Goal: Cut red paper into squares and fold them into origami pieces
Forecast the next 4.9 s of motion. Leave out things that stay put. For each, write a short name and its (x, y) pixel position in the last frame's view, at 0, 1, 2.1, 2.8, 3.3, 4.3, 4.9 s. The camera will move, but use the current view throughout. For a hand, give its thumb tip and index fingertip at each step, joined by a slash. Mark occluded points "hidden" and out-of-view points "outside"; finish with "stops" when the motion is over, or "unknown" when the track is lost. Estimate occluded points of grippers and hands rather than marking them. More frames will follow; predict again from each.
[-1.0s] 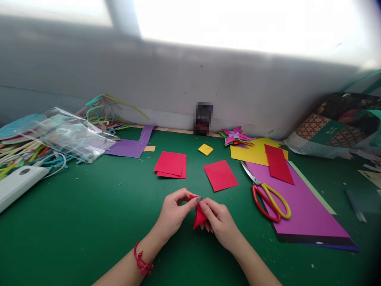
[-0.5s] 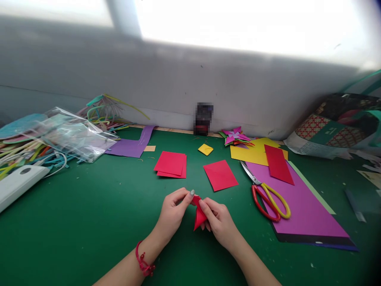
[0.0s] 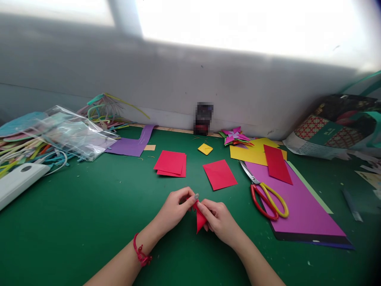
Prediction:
folded red origami paper: (200, 216) (200, 206) (201, 206) (202, 210) (203, 211) (204, 207) (198, 198)
left hand: (197, 195)/(196, 205) (191, 193)/(190, 204) (196, 193)/(196, 204) (197, 195)/(196, 208) (198, 195)/(197, 208) (197, 195)/(193, 214) (192, 187)/(190, 205)
right hand: (201, 204)/(204, 221) (202, 199)/(197, 210) (206, 196)/(199, 210) (203, 199)/(199, 213) (204, 200)/(201, 215) (206, 199)/(203, 215) (203, 198)/(201, 215)

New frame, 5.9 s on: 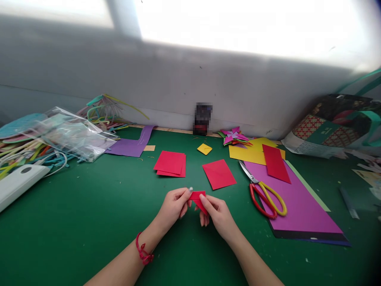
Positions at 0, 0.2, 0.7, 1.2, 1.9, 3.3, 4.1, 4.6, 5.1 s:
folded red origami paper: (198, 199) (201, 203) (199, 199) (195, 193) stops
left hand: (193, 189)/(190, 207) (195, 191)/(192, 209) (193, 188)/(190, 206) (189, 185)/(188, 202) (187, 183)/(185, 201) stops
right hand: (203, 195)/(198, 210) (207, 194)/(199, 214) (204, 195)/(201, 215) (201, 200)/(205, 218) (200, 201)/(207, 218) (201, 201)/(200, 215) (201, 202)/(200, 215) (202, 201)/(201, 215) (201, 202)/(203, 217)

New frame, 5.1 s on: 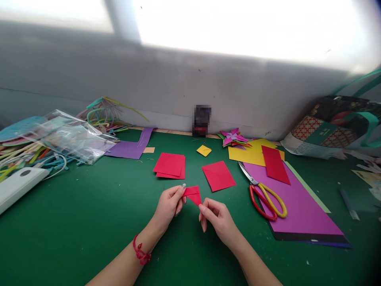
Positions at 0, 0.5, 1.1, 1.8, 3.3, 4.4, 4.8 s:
folded red origami paper: (193, 194) (196, 196) (202, 211) (203, 219) (204, 218) stops
left hand: (185, 185)/(184, 203) (188, 187)/(187, 205) (195, 197)/(190, 215) (198, 200)/(191, 218) (198, 200)/(194, 219) (204, 213)/(203, 221) (202, 204)/(203, 217)
right hand: (200, 204)/(203, 220) (199, 204)/(207, 221) (204, 200)/(209, 215) (200, 206)/(206, 230) (204, 202)/(212, 222) (204, 204)/(203, 227) (205, 202)/(205, 225)

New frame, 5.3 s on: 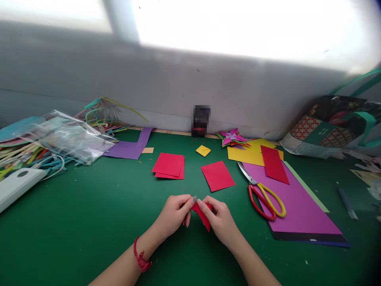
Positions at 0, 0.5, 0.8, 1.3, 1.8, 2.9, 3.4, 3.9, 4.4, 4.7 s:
folded red origami paper: (201, 214) (205, 201) (204, 201) (205, 202) (205, 203) (203, 211) (201, 213) (202, 213) (199, 208) (197, 203)
left hand: (196, 198)/(190, 217) (196, 195)/(199, 198) (194, 193)/(196, 202) (194, 193)/(195, 202) (199, 201)/(196, 203) (196, 196)/(198, 208) (196, 196)/(196, 214) (196, 197)/(194, 214) (194, 194)/(192, 209) (192, 192)/(190, 206)
right hand: (201, 202)/(205, 216) (209, 196)/(207, 208) (208, 196)/(207, 210) (208, 197)/(206, 209) (208, 196)/(208, 211) (204, 201)/(202, 213) (201, 204)/(200, 217) (204, 201)/(199, 222) (202, 202)/(197, 221) (199, 204)/(197, 222)

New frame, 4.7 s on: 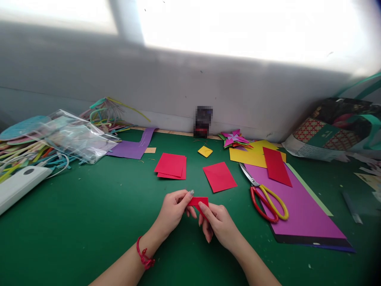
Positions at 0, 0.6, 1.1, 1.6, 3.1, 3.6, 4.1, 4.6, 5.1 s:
folded red origami paper: (199, 203) (202, 191) (201, 209) (199, 208) (197, 193) (197, 195) (199, 197) (200, 199) (210, 201)
left hand: (195, 192)/(193, 207) (194, 192)/(199, 200) (203, 205)/(201, 185) (198, 201)/(201, 200) (195, 192)/(199, 200) (198, 198)/(199, 205) (199, 197)/(206, 209) (199, 198)/(208, 208) (197, 195)/(214, 212)
right hand: (202, 204)/(199, 223) (210, 195)/(204, 185) (211, 198)/(204, 186) (207, 199)/(204, 183) (208, 197)/(209, 201) (207, 196)/(206, 199) (205, 198)/(204, 208) (206, 199)/(210, 218) (215, 197)/(221, 204)

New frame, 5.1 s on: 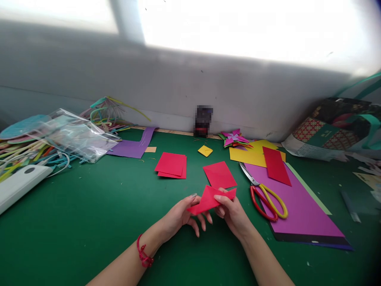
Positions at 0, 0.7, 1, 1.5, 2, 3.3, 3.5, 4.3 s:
folded red origami paper: (210, 199) (200, 208) (200, 203) (202, 196) (204, 211) (196, 197) (194, 194) (190, 186)
left hand: (197, 194)/(214, 210) (209, 212)/(215, 221) (206, 206)/(206, 217) (196, 192)/(204, 211) (205, 207)/(205, 205) (199, 198)/(198, 197) (199, 196)/(200, 196) (200, 191)/(202, 194)
right hand: (215, 195)/(221, 203) (206, 197)/(211, 211) (207, 195)/(205, 201) (208, 194)/(206, 191) (204, 202)/(199, 191) (210, 202)/(201, 201) (208, 197)/(198, 198) (201, 190)/(202, 192)

